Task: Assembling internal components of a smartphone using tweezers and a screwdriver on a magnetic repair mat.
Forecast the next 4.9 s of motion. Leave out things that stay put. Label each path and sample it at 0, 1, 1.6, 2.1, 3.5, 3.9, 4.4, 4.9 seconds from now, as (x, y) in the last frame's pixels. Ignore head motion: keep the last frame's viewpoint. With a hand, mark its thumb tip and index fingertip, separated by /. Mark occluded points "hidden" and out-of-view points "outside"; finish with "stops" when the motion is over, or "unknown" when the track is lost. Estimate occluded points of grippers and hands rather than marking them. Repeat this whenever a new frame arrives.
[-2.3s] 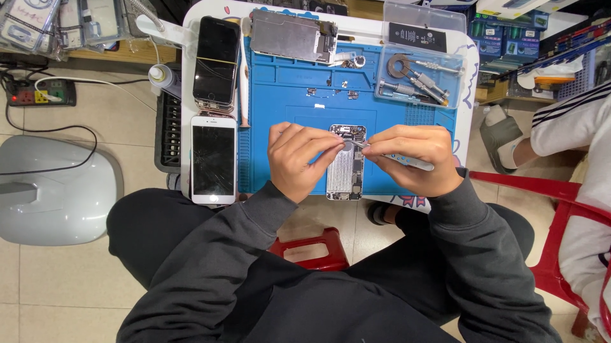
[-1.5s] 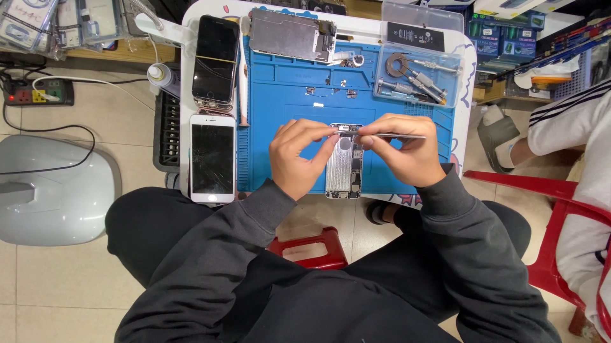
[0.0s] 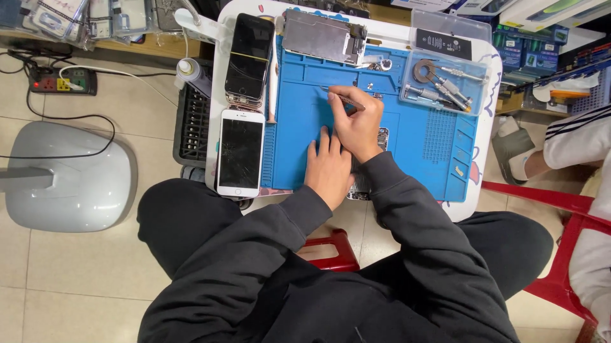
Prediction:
metal tweezers: (347, 99) (341, 103) (343, 104) (371, 96) (389, 133) stops
left hand: (352, 175)/(346, 143) (353, 176)/(344, 144) (354, 177)/(343, 146) (355, 175)/(348, 140) (361, 166)/(353, 134) stops
right hand: (335, 92)/(329, 88) (332, 96)/(327, 93) (333, 97)/(330, 93) (360, 93)/(359, 84) (378, 130)/(370, 129) stops

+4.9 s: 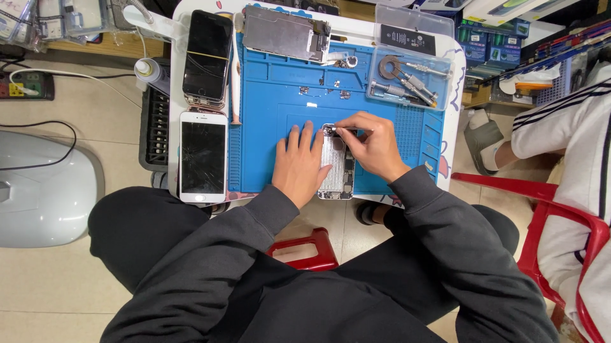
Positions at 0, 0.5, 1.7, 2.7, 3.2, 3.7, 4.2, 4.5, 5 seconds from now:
metal tweezers: (352, 131) (336, 125) (247, 100) (253, 116) (410, 137) (435, 133) (417, 131) (410, 135) (410, 135)
right hand: (341, 128)/(334, 127) (339, 120)/(331, 119) (299, 91)/(292, 89) (322, 99)/(317, 95) (401, 129)/(395, 125) (407, 145)/(396, 136) (406, 142)/(392, 134) (407, 137)/(393, 125) (428, 65)/(428, 53)

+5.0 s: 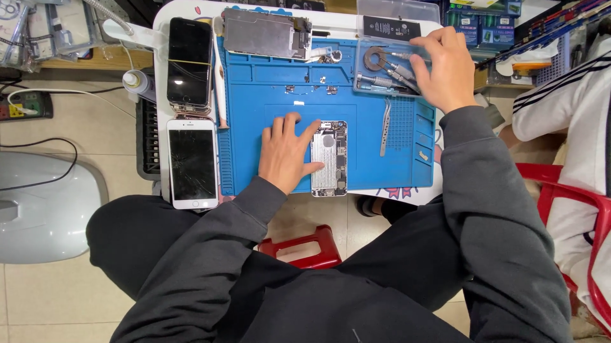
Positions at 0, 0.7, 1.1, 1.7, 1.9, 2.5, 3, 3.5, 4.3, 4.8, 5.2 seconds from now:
silver precision screwdriver: (405, 55) (412, 55) (420, 56) (351, 101) (350, 99) (333, 115) (331, 119) (327, 121) stops
right hand: (415, 54)/(414, 41) (416, 58)/(418, 53) (414, 51)/(416, 52) (345, 100)/(347, 98) (343, 100)/(342, 99) (325, 117)/(326, 115) (323, 119)/(325, 118) (324, 123)/(324, 105) (323, 125)/(319, 114) (332, 118)/(327, 115) (337, 118)/(329, 115)

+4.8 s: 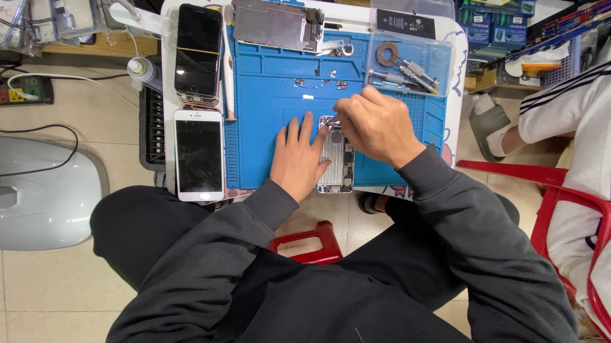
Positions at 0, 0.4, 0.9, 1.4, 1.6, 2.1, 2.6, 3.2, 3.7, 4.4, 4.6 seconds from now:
silver precision screwdriver: (340, 119) (339, 118) (340, 116) (341, 119) (340, 119) (348, 116) (384, 99) (381, 100) (411, 77) (440, 51) (436, 52)
left hand: (328, 161)/(324, 129) (328, 160)/(323, 129) (328, 160)/(324, 129) (328, 161)/(324, 129) (328, 161)/(324, 129) (329, 160)/(324, 129) (329, 139)/(326, 127) (335, 130)/(336, 129) (334, 129)/(336, 129) (342, 137)/(342, 136) (343, 138)/(341, 138)
right hand: (344, 114)/(339, 110) (349, 113)/(341, 110) (350, 114)/(342, 109) (343, 114)/(339, 108) (347, 115)/(341, 111) (350, 107)/(347, 109) (394, 83)/(396, 80) (396, 84)/(397, 80) (426, 61)/(428, 61) (449, 47)/(448, 47) (445, 56)/(443, 49)

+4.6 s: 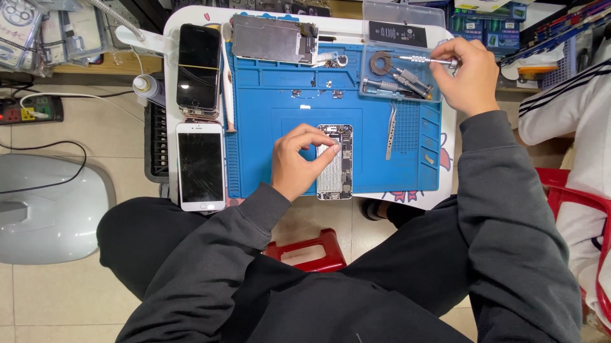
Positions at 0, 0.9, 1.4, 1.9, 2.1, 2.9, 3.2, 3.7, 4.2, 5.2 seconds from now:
metal tweezers: (390, 131) (390, 131) (387, 126) (407, 103) (410, 104) (390, 142) (388, 148) (380, 151) (378, 146) (375, 147)
silver precision screwdriver: (426, 60) (415, 73) stops
left hand: (338, 146)/(336, 146) (323, 134)/(325, 133) (325, 136)/(325, 135) (323, 135)/(326, 134) (327, 138)/(328, 136) (333, 142)/(333, 141) (333, 144)/(333, 143) (333, 146)/(333, 146) (334, 145)/(333, 141) (334, 144)/(333, 141)
right hand: (436, 64)/(434, 57) (407, 133)/(390, 125) (384, 135)/(388, 124) (396, 113)/(400, 109) (398, 111)/(395, 108) (362, 139)/(362, 142) (360, 144)/(360, 149) (353, 148)/(355, 156) (353, 145)/(354, 151) (350, 143)/(352, 149)

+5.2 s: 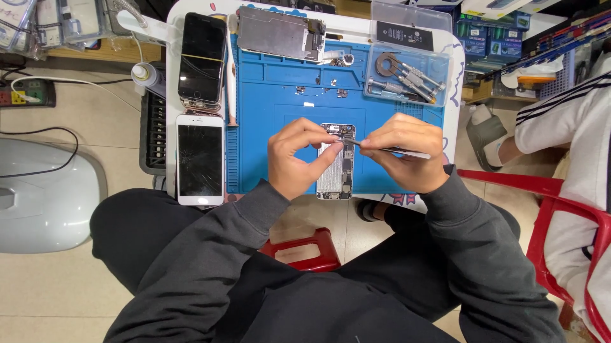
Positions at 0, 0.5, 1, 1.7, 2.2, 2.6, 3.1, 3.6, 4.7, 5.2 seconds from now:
metal tweezers: (384, 148) (380, 143) (358, 121) (316, 106) (313, 106) (313, 106) (330, 99) (405, 122) (389, 142) (389, 142)
left hand: (340, 143)/(339, 140) (334, 138)/(335, 136) (335, 178)/(336, 152) (331, 184)/(326, 154) (331, 184)/(326, 154) (331, 184)/(324, 158) (332, 183)/(331, 154) (330, 182)/(333, 150) (334, 173)/(336, 147) (333, 171)/(336, 146)
right hand: (357, 143)/(359, 148) (354, 140)/(355, 144) (340, 120)/(340, 115) (304, 104)/(303, 98) (299, 104)/(298, 98) (300, 105)/(298, 99) (314, 96)/(314, 89) (394, 120)/(381, 112) (423, 83)/(416, 80) (426, 74)/(426, 68)

